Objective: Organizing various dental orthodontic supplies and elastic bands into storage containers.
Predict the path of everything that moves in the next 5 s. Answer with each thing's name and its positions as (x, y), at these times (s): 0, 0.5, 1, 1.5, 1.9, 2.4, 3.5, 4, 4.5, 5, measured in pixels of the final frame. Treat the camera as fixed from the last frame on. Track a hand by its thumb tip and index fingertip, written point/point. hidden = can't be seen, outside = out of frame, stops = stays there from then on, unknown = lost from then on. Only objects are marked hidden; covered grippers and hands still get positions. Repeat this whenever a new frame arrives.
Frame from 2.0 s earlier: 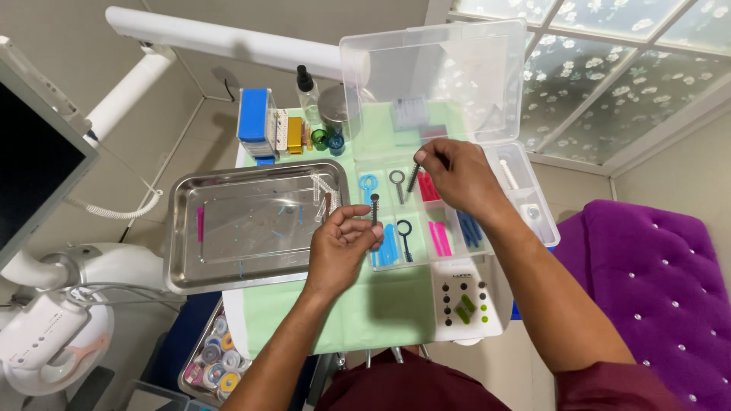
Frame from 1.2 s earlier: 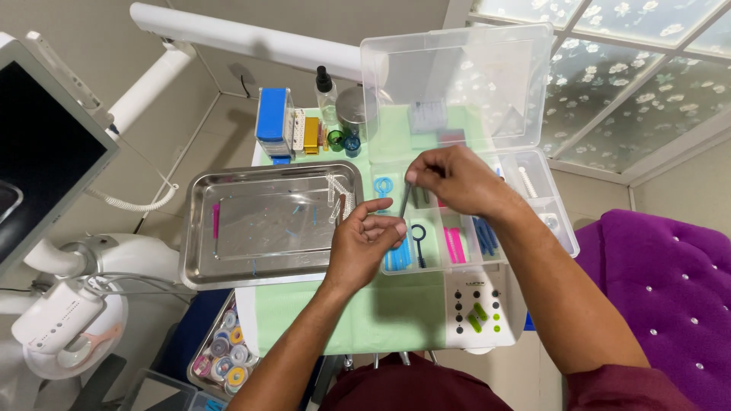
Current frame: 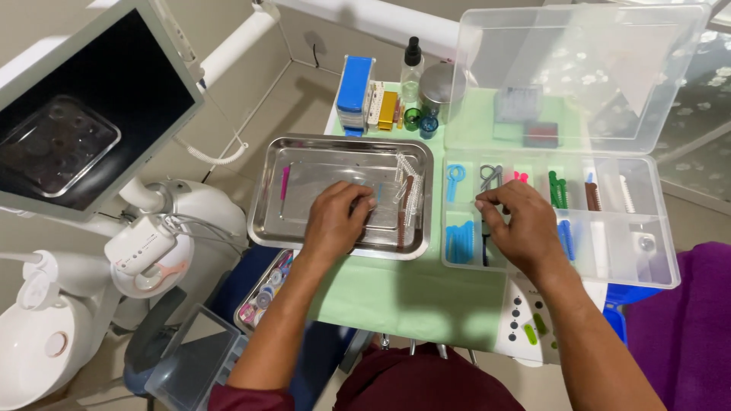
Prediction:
clear ligature tie stick: hidden hidden (397, 193) (397, 187) (437, 204) (443, 200) (581, 197) (652, 237) hidden hidden
clear ligature tie stick: hidden hidden hidden (391, 196) (429, 213) (433, 207) (496, 205) (572, 216) (549, 218) (578, 215)
left hand: (372, 200)/(369, 193) (389, 180)/(401, 176) (380, 181)/(378, 178) (401, 183)/(397, 155) (432, 206)/(436, 183) (435, 196)/(432, 164) (495, 211)/(496, 192) (571, 225)/(573, 213) (552, 229)/(546, 212) (582, 232)/(573, 213)
right hand: (481, 203)/(485, 200) (486, 207)/(487, 204) (485, 206)/(486, 203) (484, 205)/(484, 198) (453, 192)/(451, 197) (461, 179)/(455, 184) (613, 176)/(599, 180) (683, 216)/(668, 226) (642, 244)/(647, 245) (663, 219)/(671, 216)

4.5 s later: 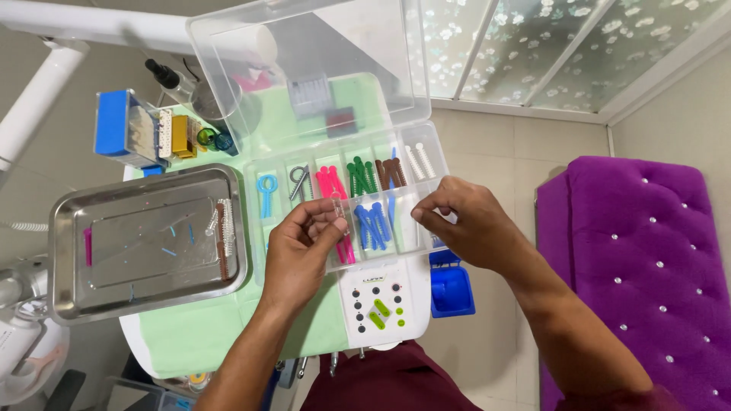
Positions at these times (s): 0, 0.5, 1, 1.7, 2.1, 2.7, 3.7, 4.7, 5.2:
clear ligature tie stick: (339, 212) (364, 202) (404, 212) hidden hidden hidden hidden hidden hidden
bunch of clear ligature tie sticks: (226, 224) (226, 224) (226, 224) (226, 224) (226, 224) (226, 224) (230, 235) (194, 240) (210, 227)
left hand: (342, 223)/(338, 206) (367, 219)/(363, 200) (399, 227)/(396, 201) (238, 220)/(234, 206) (209, 241)/(197, 225) (197, 222)/(193, 207) (229, 240)/(227, 194) (177, 236)/(181, 225) (203, 235)/(200, 214)
right hand: (414, 217)/(422, 215) (420, 188)/(425, 185) (406, 196)/(411, 191) (416, 187)/(421, 187) (408, 198)/(410, 193) (345, 235)/(350, 228) (259, 236)/(262, 224) (252, 249)/(254, 227) (219, 230)/(222, 219)

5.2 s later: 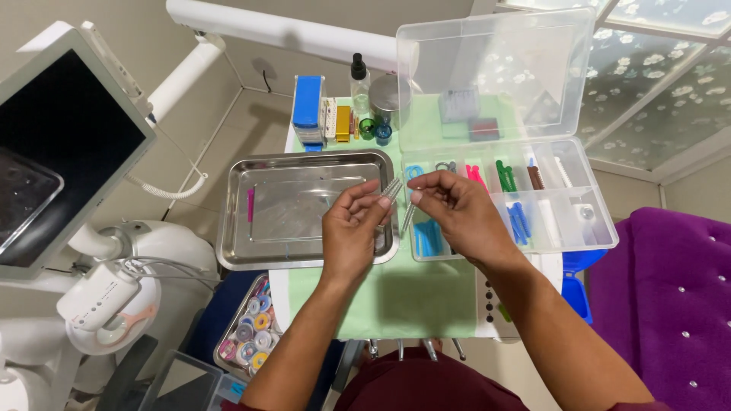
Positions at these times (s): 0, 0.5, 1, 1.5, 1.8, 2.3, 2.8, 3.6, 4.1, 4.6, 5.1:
bunch of clear ligature tie sticks: (394, 194) (412, 199) (411, 200) (409, 199) (405, 201) (422, 201) (425, 210) (395, 215) (407, 216) (411, 222) (437, 218)
left hand: (384, 201)/(377, 183) (409, 209)/(409, 193) (410, 212)/(408, 190) (407, 215)/(397, 181) (400, 216)/(394, 179) (340, 220)/(351, 213) (346, 209)/(343, 204) (394, 184)/(394, 177) (402, 200)/(410, 192) (407, 199)/(410, 198) (442, 219)/(439, 194)
right hand: (414, 197)/(410, 188) (424, 186)/(419, 185) (425, 187)/(417, 176) (419, 193)/(413, 178) (413, 190)/(409, 187) (433, 179)/(430, 176) (434, 192)/(431, 191) (406, 198)/(405, 200) (419, 194)/(417, 199) (423, 203)/(419, 206) (452, 200)/(446, 201)

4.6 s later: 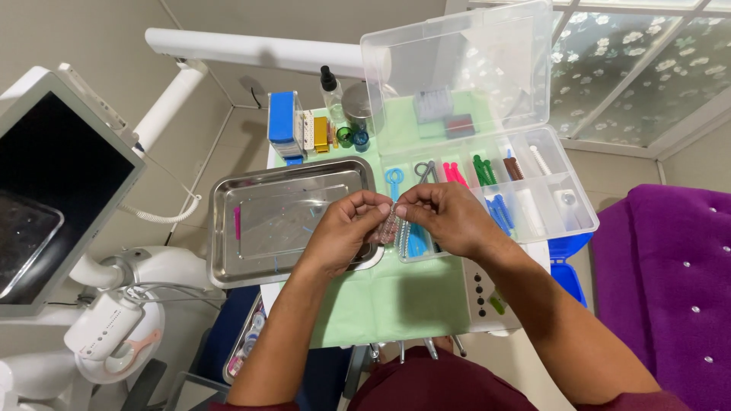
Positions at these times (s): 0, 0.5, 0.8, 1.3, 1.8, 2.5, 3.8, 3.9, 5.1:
bunch of clear ligature tie sticks: (395, 229) (421, 223) (450, 216) (470, 204) (517, 202) (515, 197) (522, 187) (522, 187) (537, 219)
left hand: (385, 207)/(390, 206) (422, 224)/(418, 199) (456, 216)/(447, 187) (483, 212)/(478, 202) (534, 212)/(524, 199) (531, 202)/(517, 184) (540, 200)/(524, 173) (539, 200)/(524, 174) (517, 194)/(509, 173)
right hand: (401, 211)/(399, 213) (429, 205)/(424, 206) (471, 201)/(461, 190) (559, 183)/(552, 181) (554, 185)/(538, 175) (553, 179)/(546, 174) (559, 162)/(553, 153) (558, 160)/(550, 154) (559, 176)/(555, 162)

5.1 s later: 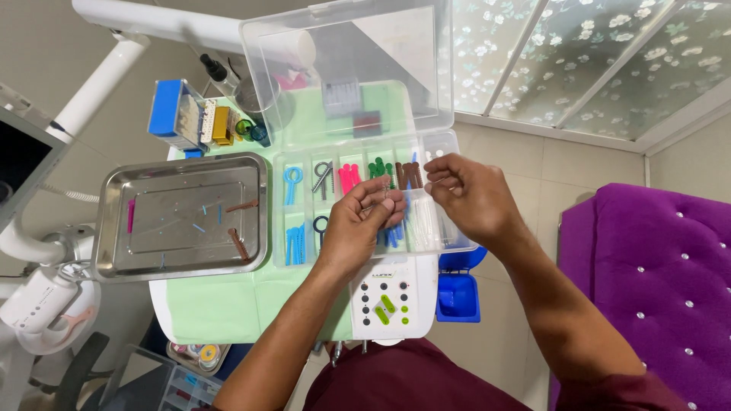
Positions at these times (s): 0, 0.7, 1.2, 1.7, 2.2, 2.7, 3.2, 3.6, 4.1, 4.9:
brown ligature tie stick: (238, 243) (238, 243) (238, 243) (234, 250) (247, 221) (281, 241) (320, 223) (370, 207) (437, 171) (419, 176)
brown ligature tie stick: (241, 207) (241, 207) (241, 207) (241, 207) (249, 207) (257, 207) (303, 189) (359, 185) (426, 163) (410, 179)
left hand: (390, 202)/(390, 178) (305, 192)/(298, 167) (204, 239)/(208, 223) (228, 244)/(217, 235) (225, 219)/(229, 215) (244, 214)/(243, 210) (291, 204)/(296, 193) (349, 203)/(354, 186) (368, 194)/(368, 176) (402, 176)/(397, 144)
right hand: (430, 185)/(430, 170) (433, 202)/(432, 200) (404, 199)/(406, 188) (322, 228)/(328, 219) (245, 234)/(248, 217) (271, 226)/(272, 221) (314, 205)/(312, 209) (365, 185)/(362, 177) (436, 146)/(431, 145) (413, 159)/(408, 164)

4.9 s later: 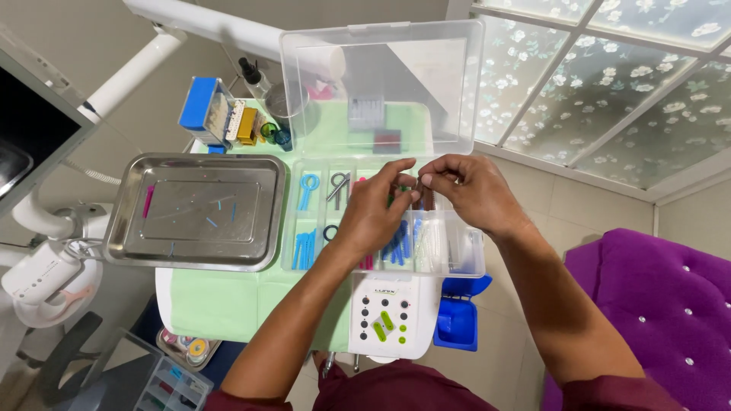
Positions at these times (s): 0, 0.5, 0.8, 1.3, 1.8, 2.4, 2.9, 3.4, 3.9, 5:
magenta ligature tie stick: (147, 201) (147, 201) (147, 201) (147, 201) (147, 201) (147, 201) (147, 201) (155, 193) (147, 193) (352, 207)
left hand: (413, 193)/(413, 162) (424, 187)/(429, 165) (429, 178)/(432, 168) (421, 181)/(428, 172) (424, 186)/(430, 175) (367, 188)/(373, 173) (173, 219)/(167, 206) (142, 202)/(141, 203) (140, 208)/(138, 205) (321, 207)/(315, 181)
right hand: (426, 177)/(420, 182) (433, 178)/(433, 178) (437, 173)/(435, 172) (440, 179)/(435, 175) (440, 185)/(434, 179) (452, 182)/(446, 173) (412, 213)/(412, 201) (357, 227)/(361, 215) (346, 239)/(353, 229) (367, 198)/(367, 195)

